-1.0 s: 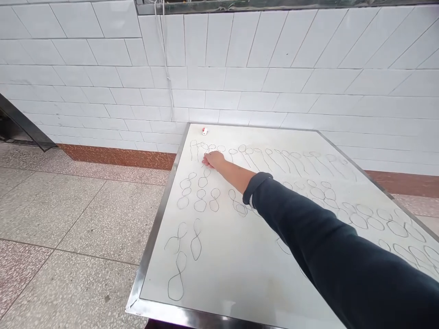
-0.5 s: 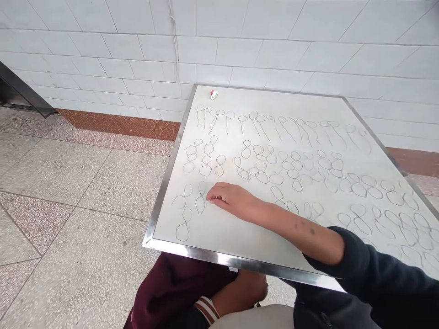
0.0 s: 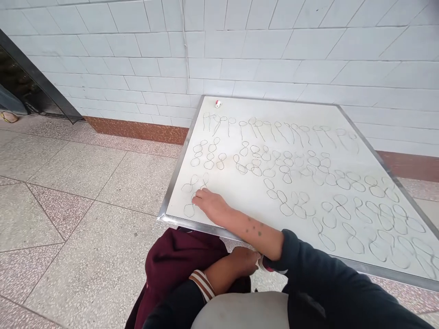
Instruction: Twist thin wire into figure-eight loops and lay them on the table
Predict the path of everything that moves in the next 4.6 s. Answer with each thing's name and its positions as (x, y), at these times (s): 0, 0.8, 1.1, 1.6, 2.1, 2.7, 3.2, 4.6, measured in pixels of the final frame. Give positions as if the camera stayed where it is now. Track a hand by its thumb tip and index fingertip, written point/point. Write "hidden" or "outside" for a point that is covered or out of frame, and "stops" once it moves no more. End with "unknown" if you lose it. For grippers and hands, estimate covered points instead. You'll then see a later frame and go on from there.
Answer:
thin figure-eight wire: (190, 207) (259, 294) outside (224, 223) (223, 182) (232, 187) stops
thin figure-eight wire: (284, 203) (284, 203) (284, 203) (284, 203) (284, 203) (284, 203) (286, 198) outside
right hand: (201, 203)/(196, 207) (286, 296)/(259, 289) outside (282, 305)/(266, 301) (296, 296)/(287, 300) (303, 244)/(296, 241) (287, 210)/(282, 211) outside/(356, 327)

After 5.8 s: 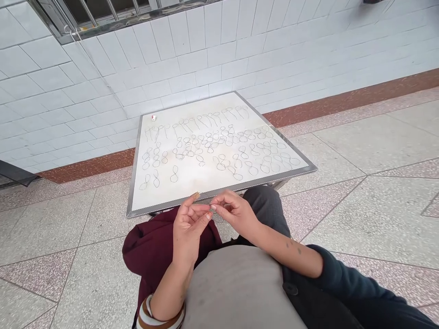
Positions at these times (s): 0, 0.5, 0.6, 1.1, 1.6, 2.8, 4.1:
thin figure-eight wire: (211, 208) (208, 209) (208, 208) (208, 208) (208, 205) (187, 198) (191, 191)
left hand: (209, 213)/(198, 195) (207, 209)/(196, 194) (207, 209)/(196, 194) (207, 210)/(196, 193) (207, 208)/(200, 195) (187, 203)/(177, 191) (195, 202)/(186, 192)
right hand: (213, 206)/(212, 208) (212, 208)/(209, 210) (212, 209)/(209, 210) (212, 208)/(210, 210) (211, 207)/(210, 207) (212, 210)/(215, 210) (208, 202)/(204, 197)

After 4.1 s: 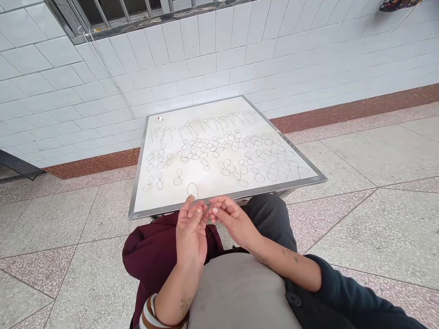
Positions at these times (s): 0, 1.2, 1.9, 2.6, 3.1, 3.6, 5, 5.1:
thin figure-eight wire: (197, 196) (201, 208) (211, 210) (214, 207) stops
left hand: (201, 208)/(192, 197) (200, 207)/(190, 190) (207, 210)/(190, 186) (212, 209)/(200, 191) (208, 204)/(196, 193) (211, 206)/(198, 192) (215, 209)/(203, 196) (214, 209)/(202, 195)
right hand: (214, 209)/(210, 204) (217, 214)/(208, 211) (222, 214)/(218, 211) (216, 206)/(212, 203) (213, 209)/(212, 203) (214, 205)/(213, 207) (214, 200)/(212, 207) (213, 200)/(210, 206)

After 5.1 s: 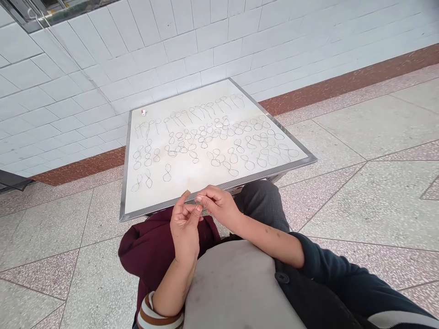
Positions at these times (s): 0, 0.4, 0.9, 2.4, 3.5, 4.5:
thin figure-eight wire: (199, 203) (191, 198) (185, 198) (183, 183) (163, 138) (163, 131)
left hand: (200, 206)/(188, 192) (190, 205)/(176, 193) (184, 203)/(167, 192) (188, 185)/(176, 178) (202, 210)/(203, 198) (199, 208)/(201, 201)
right hand: (198, 197)/(197, 203) (193, 210)/(195, 212) (197, 220)/(196, 224) (216, 203)/(212, 206) (173, 143)/(171, 147) (165, 133)/(170, 138)

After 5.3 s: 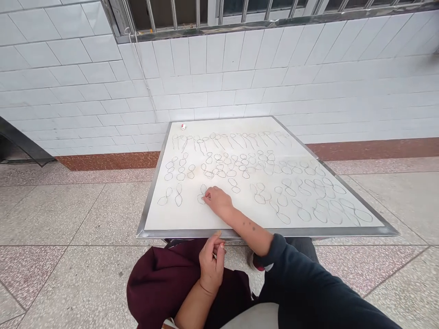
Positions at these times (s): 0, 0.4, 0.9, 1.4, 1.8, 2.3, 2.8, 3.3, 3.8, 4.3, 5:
thin figure-eight wire: (202, 194) (213, 209) (251, 246) (268, 263) (266, 262) (275, 271) (282, 277) (288, 289) (289, 283) (307, 290) (282, 279)
left hand: (220, 247)/(220, 234) (202, 233)/(187, 221) (246, 249)/(219, 219) (252, 256)/(226, 228) (255, 260)/(228, 229) (255, 258)/(231, 229) (253, 265)/(233, 233) (260, 268)/(245, 240) (254, 266)/(237, 237) (274, 283)/(247, 241) (255, 266)/(240, 243)
right hand: (205, 197)/(206, 197) (217, 213)/(215, 213) (249, 242)/(242, 241) (266, 254)/(251, 250) (260, 256)/(251, 247) (272, 268)/(264, 268) (271, 274)/(263, 273) (276, 265)/(264, 250) (280, 270)/(270, 263) (293, 274)/(284, 276) (272, 271)/(261, 274)

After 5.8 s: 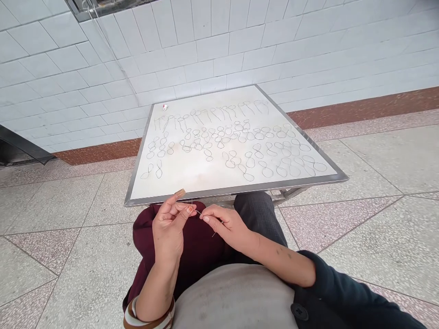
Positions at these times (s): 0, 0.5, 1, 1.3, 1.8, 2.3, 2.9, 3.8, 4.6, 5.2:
thin figure-eight wire: (198, 212) (193, 214) (189, 213) (191, 212) (194, 207) (196, 204) (198, 203) (197, 200) (190, 198) (184, 201)
left hand: (192, 207)/(182, 192) (189, 205)/(182, 191) (183, 202)/(175, 189) (186, 203)/(176, 187) (193, 203)/(183, 188) (195, 202)/(184, 186) (198, 204)/(187, 188) (197, 204)/(185, 189) (191, 202)/(177, 187) (183, 199)/(167, 186)
right hand: (207, 217)/(201, 222) (206, 227)/(195, 222) (211, 234)/(200, 227) (203, 234)/(207, 219) (200, 215)/(197, 215) (201, 210)/(204, 216) (199, 211)/(201, 211) (201, 216)/(202, 216) (202, 215)/(202, 220) (209, 219)/(206, 215)

